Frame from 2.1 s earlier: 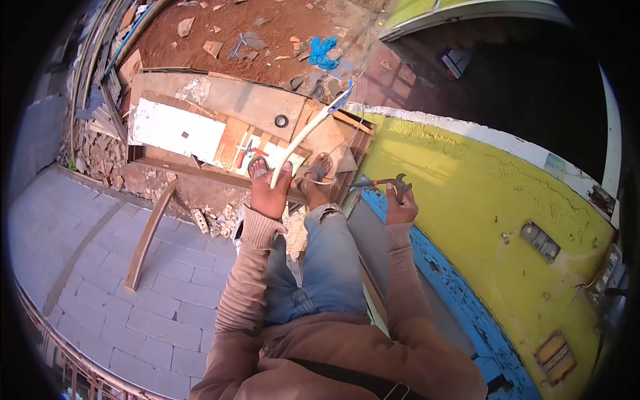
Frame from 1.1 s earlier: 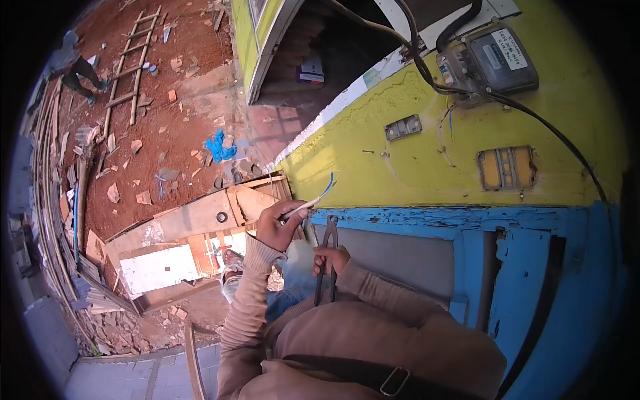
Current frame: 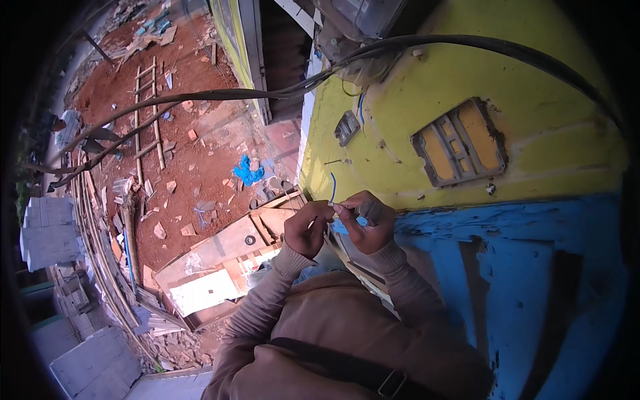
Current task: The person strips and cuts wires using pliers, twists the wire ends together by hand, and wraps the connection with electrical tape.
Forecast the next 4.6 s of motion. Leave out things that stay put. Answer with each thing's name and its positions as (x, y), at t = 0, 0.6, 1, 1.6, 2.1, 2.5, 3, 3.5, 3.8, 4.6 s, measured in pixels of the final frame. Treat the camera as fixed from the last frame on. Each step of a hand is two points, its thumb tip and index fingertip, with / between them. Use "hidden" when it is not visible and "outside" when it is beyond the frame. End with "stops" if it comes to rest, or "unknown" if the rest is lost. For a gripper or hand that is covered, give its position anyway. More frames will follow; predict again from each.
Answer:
pliers with black and orange handles: (364, 218) (330, 225) (343, 207) (365, 219) (391, 222) (393, 212) (385, 201) (390, 175) (385, 169) (386, 171)
white cable with blue and black wire ends: (332, 203) (322, 149) (341, 130) (349, 127) stops
left hand: (328, 216)/(329, 213) (318, 148)/(319, 150) (344, 128)/(343, 126) (345, 127)/(348, 123) (350, 134)/(353, 128) (350, 125)/(358, 119) (340, 127)/(354, 120) stops
right hand: (341, 209)/(344, 204) (326, 228)/(322, 220) (341, 218)/(335, 195) (363, 232)/(360, 201) (381, 265)/(386, 234) (392, 258)/(387, 227) (391, 242)/(390, 214) (405, 228)/(398, 193) (403, 219)/(394, 185) (400, 220)/(394, 190)

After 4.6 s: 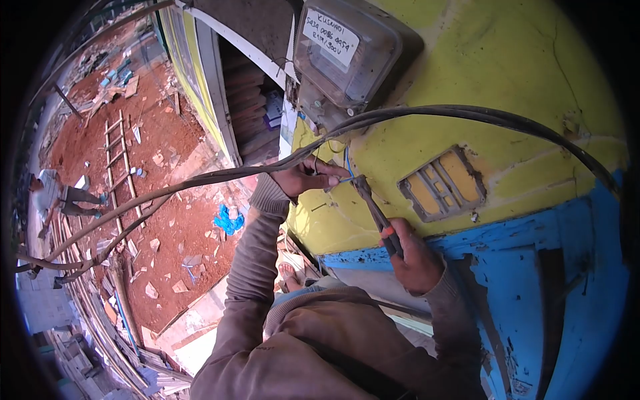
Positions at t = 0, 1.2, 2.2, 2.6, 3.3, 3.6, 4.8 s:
pliers with black and orange handles: (378, 216) (373, 232) (372, 231) (374, 233) (378, 232) (374, 234) (370, 237)
white cable with blue and black wire ends: (339, 181) (341, 179) (337, 183) (343, 182) (345, 181) (344, 177) (353, 179)
left hand: (334, 183)/(343, 175) (335, 180)/(344, 173) (345, 157)/(338, 143) (349, 177)/(353, 147) (347, 178)/(346, 141) (342, 171)/(335, 158) (328, 194)/(353, 174)
right hand: (398, 255)/(388, 232) (395, 272)/(383, 243) (393, 270)/(380, 243) (395, 271)/(383, 243) (395, 265)/(381, 244) (392, 270)/(379, 242) (381, 271)/(375, 245)

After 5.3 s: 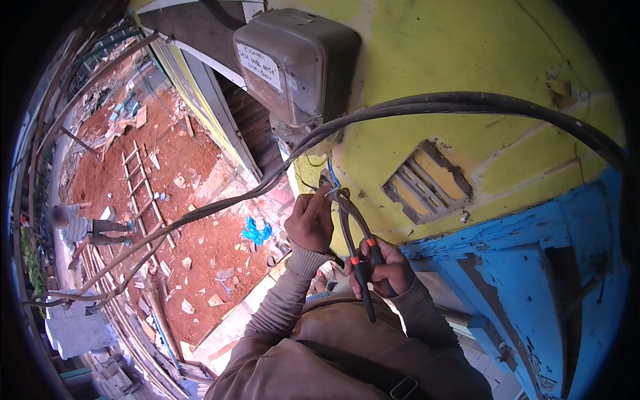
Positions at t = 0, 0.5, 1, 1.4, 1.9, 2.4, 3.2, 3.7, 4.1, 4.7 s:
pliers with black and orange handles: (360, 246) (361, 246) (357, 271) (464, 313) (499, 332) hidden hidden hidden (507, 331) (412, 311)
right hand: (373, 278)/(366, 254) (370, 278)/(364, 257) (370, 296)/(359, 279) (468, 321)/(483, 311) (487, 337)/(507, 329) (502, 329)/(507, 327) (502, 330)/(514, 331) (506, 340)/(512, 329) (505, 341)/(511, 328) (408, 338)/(408, 336)

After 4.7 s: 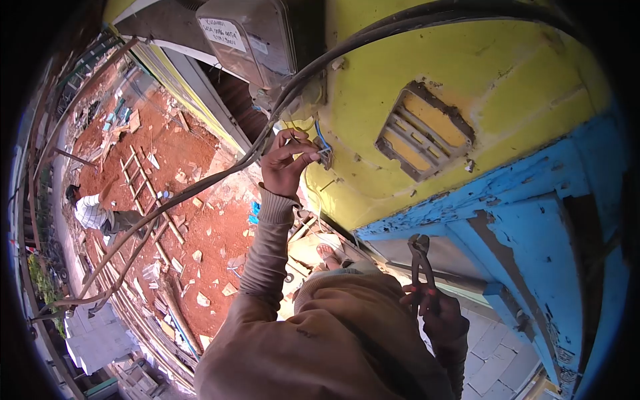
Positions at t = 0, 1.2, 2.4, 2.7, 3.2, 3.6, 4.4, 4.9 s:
pliers with black and orange handles: (423, 280) (364, 193) (354, 205) (357, 207) (367, 198) (366, 200) (357, 209) (351, 206)
right hand: (421, 310)/(420, 308) (381, 233)/(370, 227) (367, 259)/(356, 221) (353, 254)/(360, 213) (372, 239)/(384, 196) (377, 234)/(386, 200) (387, 218)/(344, 228) (388, 245)/(352, 242)

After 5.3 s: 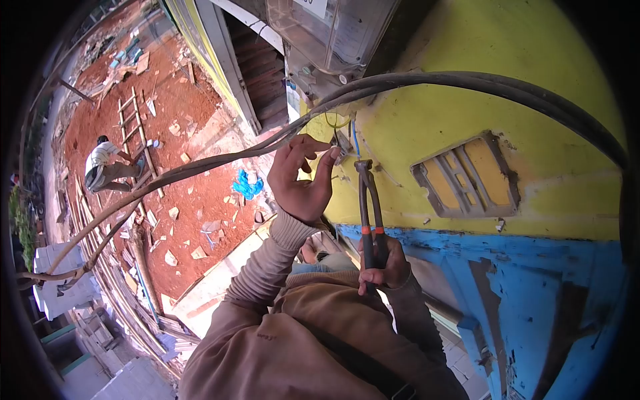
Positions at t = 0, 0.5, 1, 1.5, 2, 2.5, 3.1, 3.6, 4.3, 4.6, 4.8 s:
left hand: (335, 152)/(324, 148) (332, 143)/(334, 120) (321, 123)/(337, 134) (327, 134)/(334, 134) (343, 135)/(343, 125) (346, 136)/(348, 135) (347, 131)/(346, 125) (342, 124)/(340, 120) (260, 309)/(256, 310) (276, 268)/(271, 257) (316, 191)/(302, 168)
right hand: (366, 276)/(361, 247) (372, 279)/(374, 257) (371, 275)/(373, 254) (373, 275)/(376, 256) (375, 276)/(378, 255) (375, 275)/(379, 257) (373, 274)/(383, 257) (375, 276)/(385, 259) (363, 278)/(370, 259) stops

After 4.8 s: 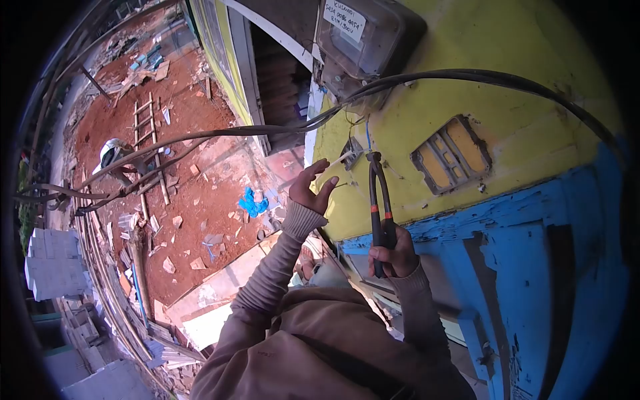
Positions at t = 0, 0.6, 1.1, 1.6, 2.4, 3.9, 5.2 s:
pliers with black and orange handles: (381, 209) (376, 210) (382, 210) (385, 206) (393, 200) (391, 199) (384, 208)
white cable with blue and black wire ends: (344, 157) (346, 153) (346, 153) (346, 153) (346, 153) (356, 151) (355, 155)
left hand: (333, 180)/(323, 160) (341, 144)/(341, 152) (272, 228)/(271, 244) (248, 325)/(247, 328) (254, 303)/(256, 307) (355, 150)/(348, 143) (350, 152)/(348, 154)
right hand: (371, 251)/(379, 239) (366, 248)/(371, 236) (376, 246)/(379, 230) (379, 237)/(389, 214) (393, 234)/(399, 215) (394, 237)/(405, 212) (373, 247)/(383, 217)

